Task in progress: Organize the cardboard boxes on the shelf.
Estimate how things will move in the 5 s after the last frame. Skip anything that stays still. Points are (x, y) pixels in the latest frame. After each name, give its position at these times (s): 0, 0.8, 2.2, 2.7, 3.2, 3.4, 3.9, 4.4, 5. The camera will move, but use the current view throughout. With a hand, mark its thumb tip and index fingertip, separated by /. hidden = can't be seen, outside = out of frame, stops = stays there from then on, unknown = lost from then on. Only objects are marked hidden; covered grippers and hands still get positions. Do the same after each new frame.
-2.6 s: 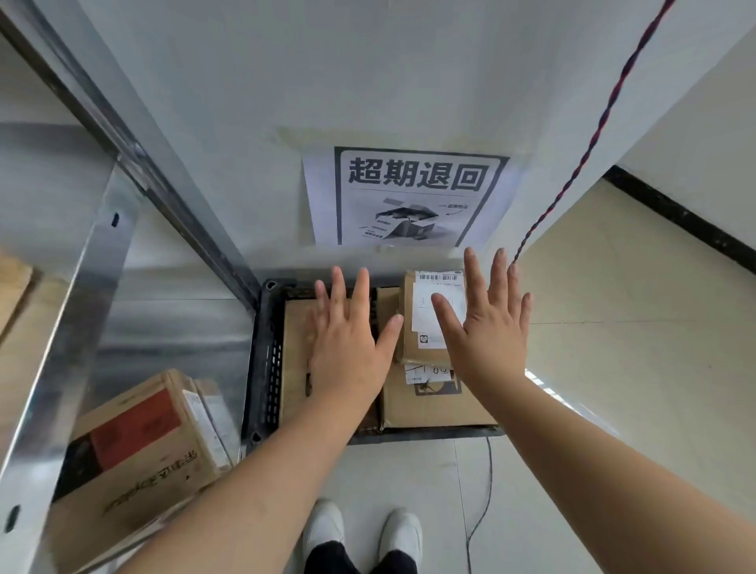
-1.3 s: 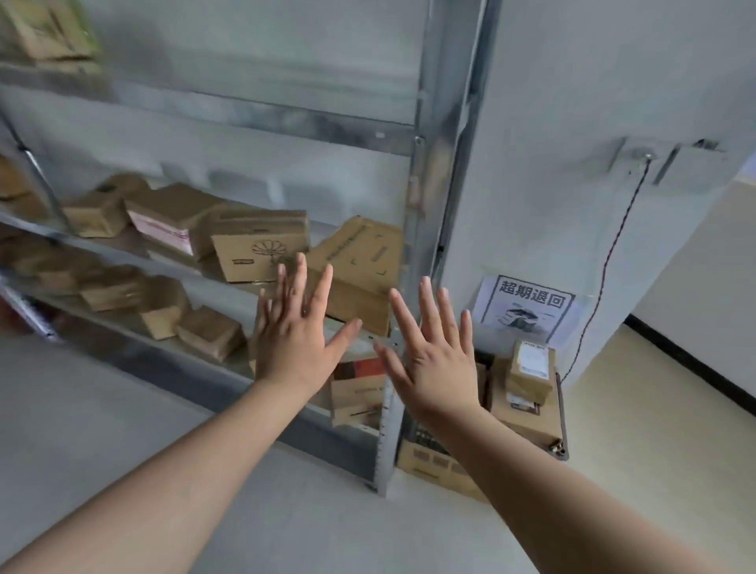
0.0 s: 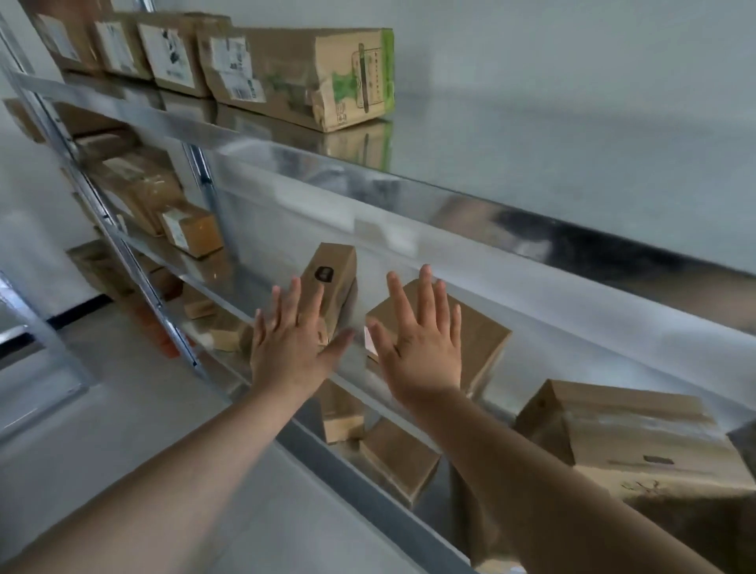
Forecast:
long narrow cardboard box with black oval logo: (328, 284) (315, 272) (277, 288) (279, 294) (278, 287) (277, 286) (273, 284) (273, 284) (273, 269)
left hand: (352, 325)/(315, 278) (290, 264)/(289, 230) (237, 266)/(238, 260) (242, 269)/(249, 266) (237, 281)/(245, 253) (239, 274)/(246, 256) (237, 259)/(245, 259) (233, 266)/(239, 268) (232, 255)/(241, 250)
right hand: (374, 318)/(395, 271) (277, 287)/(311, 262) (283, 319)/(309, 295) (285, 328)/(311, 300) (293, 323)/(324, 294) (298, 313)/(325, 288) (292, 308)/(317, 293) (296, 322)/(316, 294) (297, 301)/(309, 291)

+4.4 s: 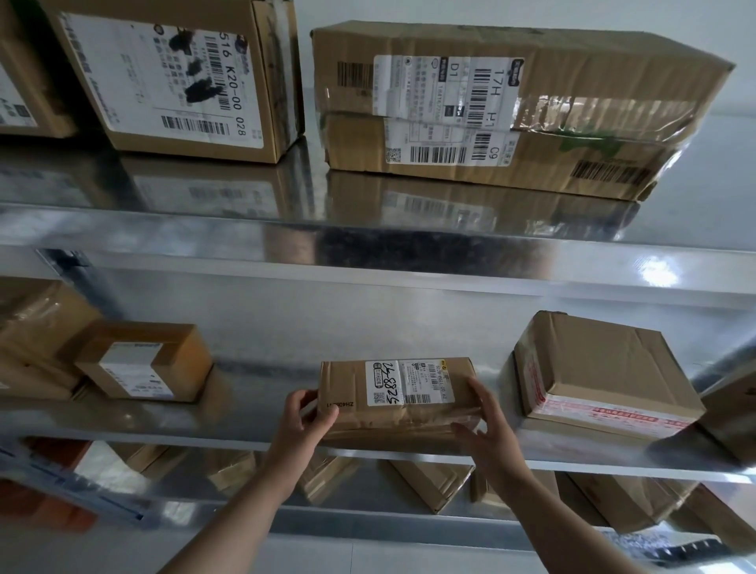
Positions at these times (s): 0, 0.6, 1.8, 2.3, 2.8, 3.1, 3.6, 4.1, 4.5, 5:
long narrow cardboard box with black oval logo: (398, 396) (376, 374) (320, 373) stops
cardboard box with red-and-white tape and handwritten note: (607, 374) (607, 374) (607, 374) (607, 374) (608, 373) (587, 364) (548, 384) (569, 357) (539, 372) (537, 380)
left hand: (346, 404)/(327, 396) (299, 382)/(299, 366) (288, 351)/(248, 310) (543, 354)/(501, 324) (552, 358)/(534, 360) (524, 384)/(521, 363) (480, 411)/(475, 387) (514, 341)/(516, 338) (488, 409)/(483, 389) (453, 375)/(451, 379)
right hand: (454, 429)/(463, 384) (441, 403)/(448, 383) (413, 358)/(425, 335) (663, 363)/(668, 347) (675, 393)/(663, 392) (651, 415)/(652, 394) (625, 429)/(624, 420) (638, 366)/(630, 339) (605, 420)/(612, 405) (633, 389)/(628, 373)

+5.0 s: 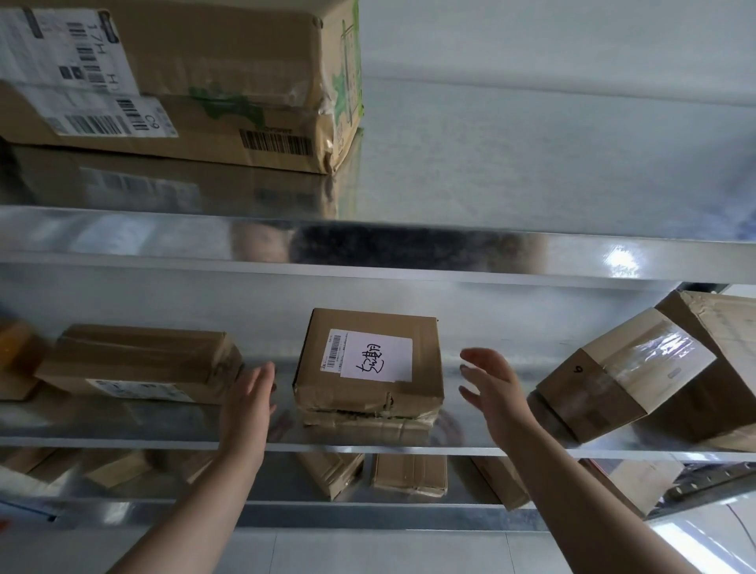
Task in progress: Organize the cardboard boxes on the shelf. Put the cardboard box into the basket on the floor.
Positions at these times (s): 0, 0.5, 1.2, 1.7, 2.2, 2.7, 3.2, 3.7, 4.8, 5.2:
cardboard box with red-and-white tape and handwritten note: (369, 365) (368, 344) (346, 364) (386, 402) outside outside outside outside outside outside
left hand: (272, 362)/(279, 367) (321, 326)/(306, 297) (292, 338)/(320, 349) (325, 373)/(366, 389) outside outside outside outside outside outside
right hand: (463, 371)/(460, 354) (407, 404)/(433, 343) (400, 361)/(398, 336) (440, 394)/(427, 385) outside outside outside outside outside outside

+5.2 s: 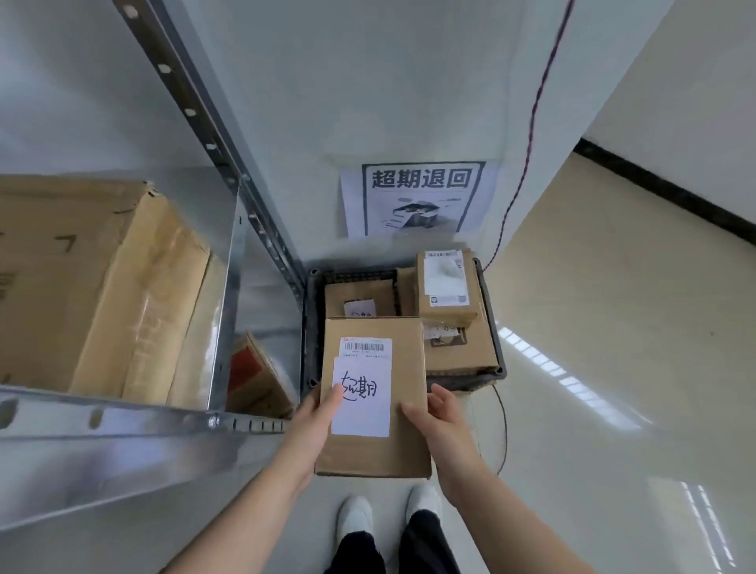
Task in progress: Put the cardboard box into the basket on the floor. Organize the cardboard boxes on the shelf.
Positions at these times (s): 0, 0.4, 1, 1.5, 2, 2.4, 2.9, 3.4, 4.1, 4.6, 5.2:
cardboard box with red-and-white tape and handwritten note: (373, 396) (357, 318) (348, 307) (345, 308) (345, 308) (345, 308) (345, 308) hidden hidden hidden hidden
left hand: (349, 388)/(348, 382) (351, 326)/(329, 316) (332, 316)/(310, 309) (351, 331)/(322, 312) (386, 411)/(363, 371) (394, 567)/(362, 516) unknown
right hand: (400, 407)/(416, 394) (363, 346)/(373, 315) (350, 330)/(372, 302) (365, 334)/(378, 299) (409, 413)/(427, 375) outside/(451, 532) outside unknown

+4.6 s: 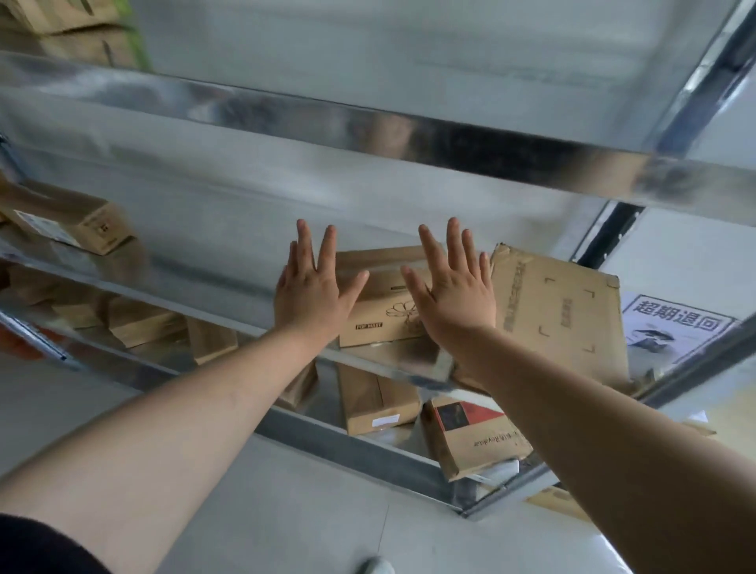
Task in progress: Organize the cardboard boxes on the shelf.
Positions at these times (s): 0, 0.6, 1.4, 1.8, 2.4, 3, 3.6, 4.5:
POP MART cardboard box with flower drawing: (380, 296) (363, 285) (302, 266) (298, 284) (298, 272) (292, 290) (264, 242) (256, 261)
left hand: (365, 270)/(330, 223) (325, 250)/(320, 286) (249, 280)/(257, 253) (227, 288)/(234, 251) (235, 284)/(243, 264) (223, 282)/(229, 282) (209, 243)/(211, 231) (254, 221)/(252, 186)
right hand: (406, 267)/(425, 225) (383, 267)/(426, 252) (328, 306)/(360, 284) (319, 303)/(354, 300) (330, 313)/(344, 280) (350, 331)/(349, 307) (311, 270)/(323, 249) (326, 258)/(346, 230)

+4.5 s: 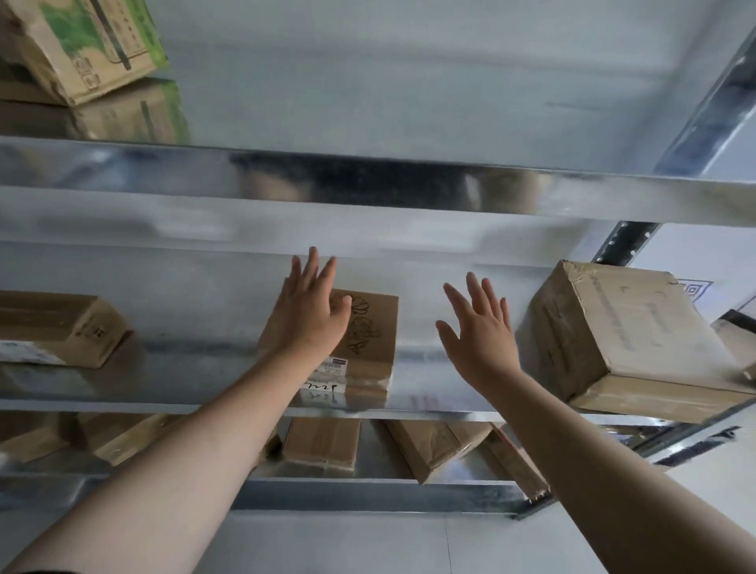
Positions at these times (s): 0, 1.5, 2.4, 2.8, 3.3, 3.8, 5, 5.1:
large worn cardboard box with handwritten label: (638, 341) (567, 307) (593, 311) (577, 315) (554, 328) (564, 340) (558, 338) (555, 339)
left hand: (346, 290)/(331, 250) (518, 348)/(513, 323) (563, 258)/(545, 281) (545, 360)/(509, 298) (475, 347)/(473, 329) (527, 335)/(519, 342) (502, 318)/(468, 320) (508, 308)/(467, 303)
right hand: (440, 315)/(447, 280) (626, 346)/(635, 313) (682, 274)/(650, 272) (640, 376)/(631, 325) (639, 362)/(623, 356) (642, 353)/(640, 343) (632, 340)/(652, 345) (623, 347)/(634, 348)

